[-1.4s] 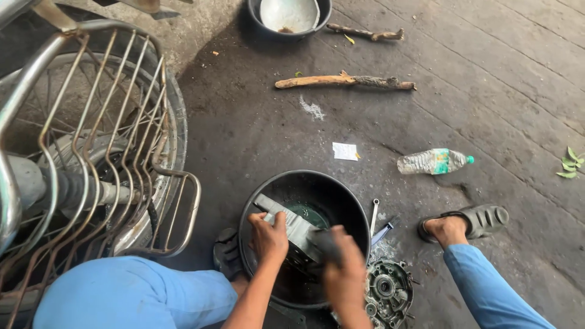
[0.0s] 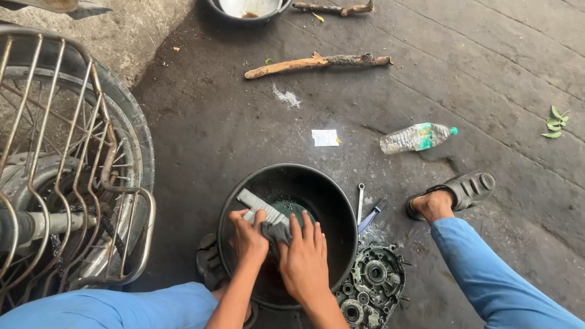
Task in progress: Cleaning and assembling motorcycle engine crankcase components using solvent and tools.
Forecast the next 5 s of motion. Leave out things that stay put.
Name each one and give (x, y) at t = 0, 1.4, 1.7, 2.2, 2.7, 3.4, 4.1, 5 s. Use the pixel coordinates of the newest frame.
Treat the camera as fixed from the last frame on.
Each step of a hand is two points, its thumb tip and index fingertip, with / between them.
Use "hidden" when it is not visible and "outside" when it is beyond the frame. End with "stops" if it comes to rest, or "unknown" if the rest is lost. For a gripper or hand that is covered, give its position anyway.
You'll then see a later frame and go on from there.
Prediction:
silver crankcase half with brass plug: (272, 219) (284, 234) (280, 232) (281, 229) (274, 222) (282, 226) (283, 225) (273, 239)
dark grey rag: (277, 235) (331, 226) (305, 222) (305, 228) (288, 220) (279, 249) (285, 259) (310, 276)
left hand: (261, 211)/(244, 212) (260, 212)/(245, 214) (260, 212)/(244, 214) (261, 212)/(245, 214) (262, 211)/(246, 213) (261, 211)/(245, 214) (262, 210)/(245, 212) (247, 212)/(235, 214)
right hand: (290, 233)/(297, 215) (354, 202)/(330, 208) (314, 199)/(311, 223) (311, 234)/(323, 215) (290, 242)/(300, 219) (304, 278)/(289, 250) (309, 283)/(302, 257) (315, 287)/(318, 264)

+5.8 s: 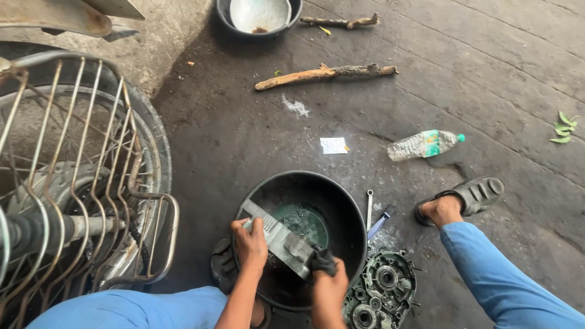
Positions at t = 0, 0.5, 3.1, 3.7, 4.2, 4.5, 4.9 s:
silver crankcase half with brass plug: (282, 241) (271, 248) (266, 244) (284, 245) (312, 230) (307, 229) (298, 221)
dark grey rag: (322, 262) (341, 253) hidden hidden hidden (310, 312) (304, 306)
black solvent basin: (300, 239) (300, 239) (300, 239) (300, 239) (300, 239) (300, 239) (296, 227)
left hand: (257, 219)/(245, 220) (235, 223)/(229, 225) (286, 235)/(264, 221) (266, 255)/(275, 232) (302, 253)/(292, 217) (295, 254)/(284, 216) (286, 246)/(272, 213)
right hand: (319, 272)/(324, 259) (339, 266)/(348, 257) unknown

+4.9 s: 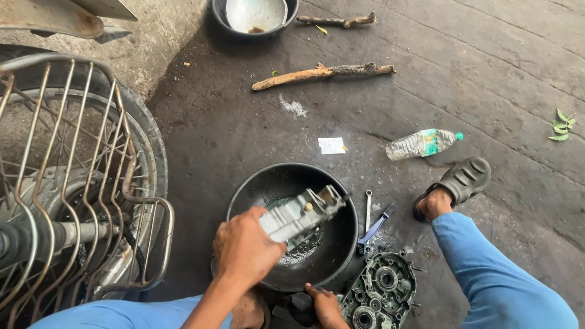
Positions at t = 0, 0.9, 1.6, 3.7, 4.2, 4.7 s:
silver crankcase half with brass plug: (291, 220) (303, 198) (265, 220) (304, 228) (304, 235) (316, 264)
greenish crankcase half with bearings: (378, 292) (378, 292) (378, 292) hidden hidden (329, 282)
black solvent basin: (292, 227) (300, 231) (294, 230) (263, 179) stops
left hand: (278, 246)/(266, 213) (278, 218)/(272, 204) (255, 229)/(245, 228) (298, 245)/(274, 225) (298, 245)/(275, 226) (300, 275)/(291, 269)
right hand: (309, 285)/(308, 291) (313, 289)/(314, 293) (317, 291)/(335, 289) unknown

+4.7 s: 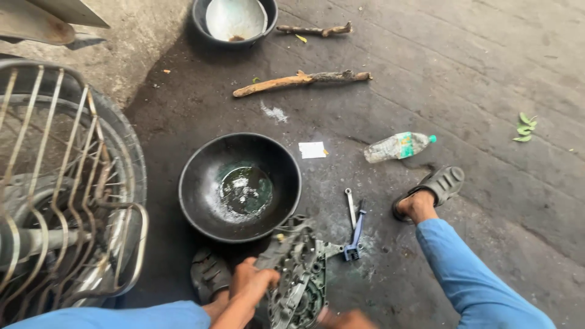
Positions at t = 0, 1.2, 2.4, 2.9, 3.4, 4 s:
silver crankcase half with brass plug: (291, 267) (310, 268) (297, 282) (296, 277) (296, 278) (291, 280)
dark grey rag: hidden (286, 271) (314, 262) (318, 245) (321, 255) (310, 247)
left hand: (275, 278)/(266, 273) (285, 297)/(248, 270) (281, 322)/(278, 262) (300, 310)/(277, 268) stops
right hand: (340, 309)/(339, 308) (267, 294)/(270, 280) (329, 267)/(323, 267) (310, 234)/(322, 237) (311, 256)/(309, 251) (314, 254)/(319, 246)

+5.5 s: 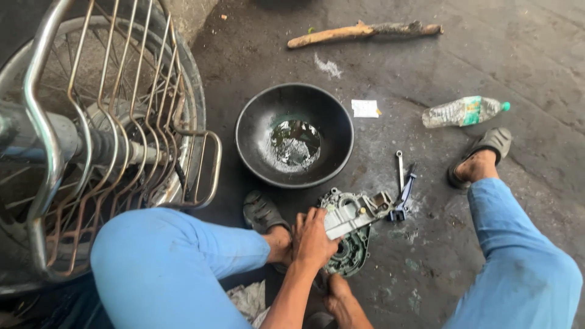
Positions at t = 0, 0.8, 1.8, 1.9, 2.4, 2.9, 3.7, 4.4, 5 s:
silver crankcase half with brass plug: (346, 218) (352, 208) (347, 213) (347, 211) (351, 216) (355, 213) (352, 211) stops
dark grey rag: (323, 281) (419, 182) (389, 211) (402, 210) (385, 200) (392, 220) (373, 227) stops
left hand: (342, 239)/(328, 211) (346, 234)/(330, 207) (351, 238)/(325, 208) (348, 237)/(325, 208) (345, 253)/(329, 211) (344, 249)/(329, 213) (341, 244)/(328, 207) stops
right hand: (327, 270)/(311, 268) (418, 180)/(422, 173) (398, 220)/(397, 215) (413, 216)/(412, 212) (372, 216)/(378, 211) (380, 225)/(383, 228) (371, 224)/(381, 203) stops

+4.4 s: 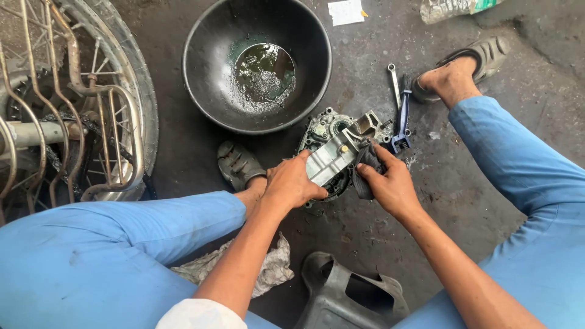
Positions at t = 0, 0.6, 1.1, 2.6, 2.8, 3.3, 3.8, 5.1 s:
dark grey rag: (366, 174) (365, 173) (364, 167) (351, 184) (349, 192) (366, 164) (354, 136) (370, 134)
left hand: (323, 196)/(309, 157) (323, 195)/(308, 155) (325, 193)/(309, 153) (324, 202)/(310, 162) (328, 201)/(311, 161) (324, 202)/(312, 167) (326, 203)/(315, 166) (328, 202)/(318, 167)
right hand: (360, 167)/(367, 144) (360, 166)/(370, 144) (360, 149)/(372, 145) (355, 175)/(366, 156) (359, 181)/(365, 170) (347, 170)/(358, 156) (358, 140)/(360, 137) (371, 125)/(367, 125)

